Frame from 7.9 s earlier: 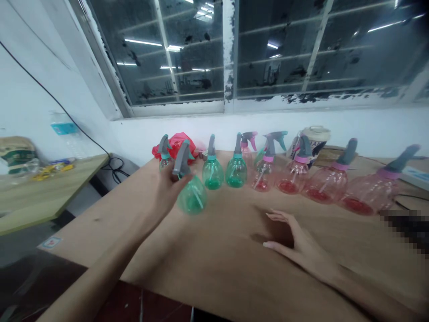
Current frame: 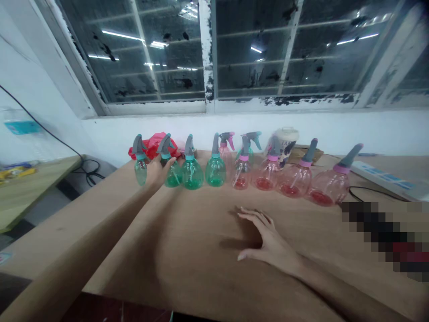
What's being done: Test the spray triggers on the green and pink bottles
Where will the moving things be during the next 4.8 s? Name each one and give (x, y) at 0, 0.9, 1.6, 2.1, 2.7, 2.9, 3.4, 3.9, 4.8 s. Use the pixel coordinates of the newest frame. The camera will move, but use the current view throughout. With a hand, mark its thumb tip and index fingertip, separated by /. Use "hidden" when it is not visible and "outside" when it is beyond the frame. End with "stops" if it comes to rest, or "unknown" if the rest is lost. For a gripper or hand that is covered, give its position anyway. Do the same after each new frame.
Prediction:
green spray bottle: (192, 169) (191, 176) (251, 220) (254, 214) (259, 213) stops
left hand: (173, 158)/(168, 158) (196, 173)/(184, 171) (269, 208)/(248, 178) (273, 190)/(264, 181) (275, 189)/(269, 177) (276, 190)/(268, 177) (276, 189)/(269, 182) (275, 188)/(268, 175) (275, 188)/(268, 182)
right hand: (237, 258)/(239, 218) (237, 253)/(241, 212) (236, 245)/(246, 211) (242, 237)/(252, 198) (244, 233)/(256, 198) stops

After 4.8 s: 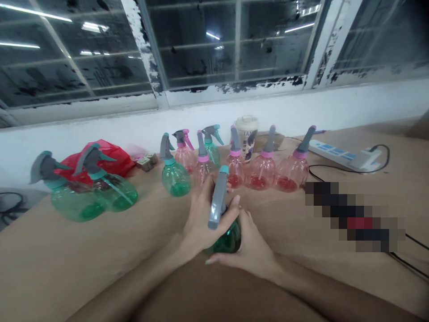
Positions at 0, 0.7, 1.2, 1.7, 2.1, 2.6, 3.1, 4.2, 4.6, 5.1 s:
green spray bottle: (225, 230) (226, 227) (225, 227) (226, 227) (226, 228) (225, 228) (209, 235) (144, 178) stops
green spray bottle: (174, 173) (174, 173) (174, 173) (174, 173) (174, 173) (174, 173) (174, 173) (174, 173) (177, 174) (176, 201)
left hand: (236, 199)/(227, 193) (235, 198)/(228, 186) (236, 198)/(226, 193) (236, 200)/(225, 182) (236, 199)/(225, 193) (237, 201)/(225, 186) (217, 234)/(207, 219) (143, 178)/(114, 162) (181, 170)/(163, 158) (186, 203)/(168, 194)
right hand: (210, 260)/(222, 208) (211, 257)/(223, 212) (211, 259)/(221, 209) (211, 258)/(221, 213) (209, 259)/(221, 210) (210, 260)/(221, 214) (208, 282)/(216, 216) (210, 265)/(217, 223) (210, 260)/(218, 221) (209, 262)/(217, 221)

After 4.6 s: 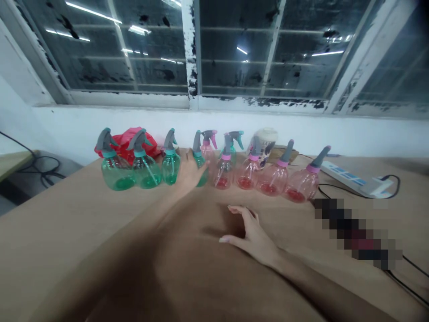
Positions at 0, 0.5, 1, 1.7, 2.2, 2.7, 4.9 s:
green spray bottle: (199, 165) (199, 186) (237, 217) (242, 216) (239, 218) stops
left hand: (206, 162)/(192, 149) (210, 187)/(196, 178) (252, 226)/(232, 211) (256, 192)/(250, 182) stops
right hand: (223, 238)/(231, 210) (222, 239)/(231, 210) (227, 245)/(233, 213) (226, 239)/(239, 194) (224, 239)/(239, 194) (224, 238)/(235, 203) (225, 240)/(236, 198)

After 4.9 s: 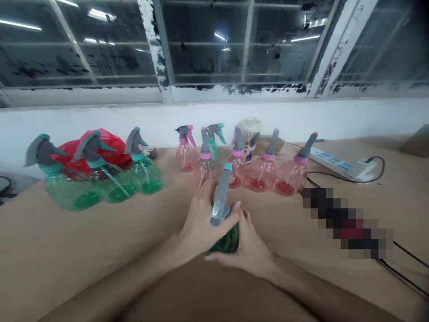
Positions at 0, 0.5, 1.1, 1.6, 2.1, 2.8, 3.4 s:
green spray bottle: (223, 230) (221, 229) (221, 229) (220, 227) (221, 226) (183, 209) (174, 173)

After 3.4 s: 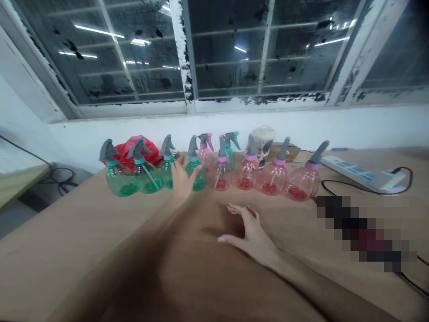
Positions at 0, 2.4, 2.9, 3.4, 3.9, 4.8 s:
pink spray bottle: (222, 171) (233, 215) stops
left hand: (200, 166)/(185, 159) (239, 198)/(236, 189) (239, 194)/(238, 188) (242, 194)/(237, 190) (242, 193)/(237, 186) (244, 196)/(239, 187)
right hand: (221, 238)/(230, 207) (219, 247)/(233, 203) (219, 249)/(232, 204) (219, 248)/(232, 204) (221, 245)/(232, 201) (221, 245)/(233, 206)

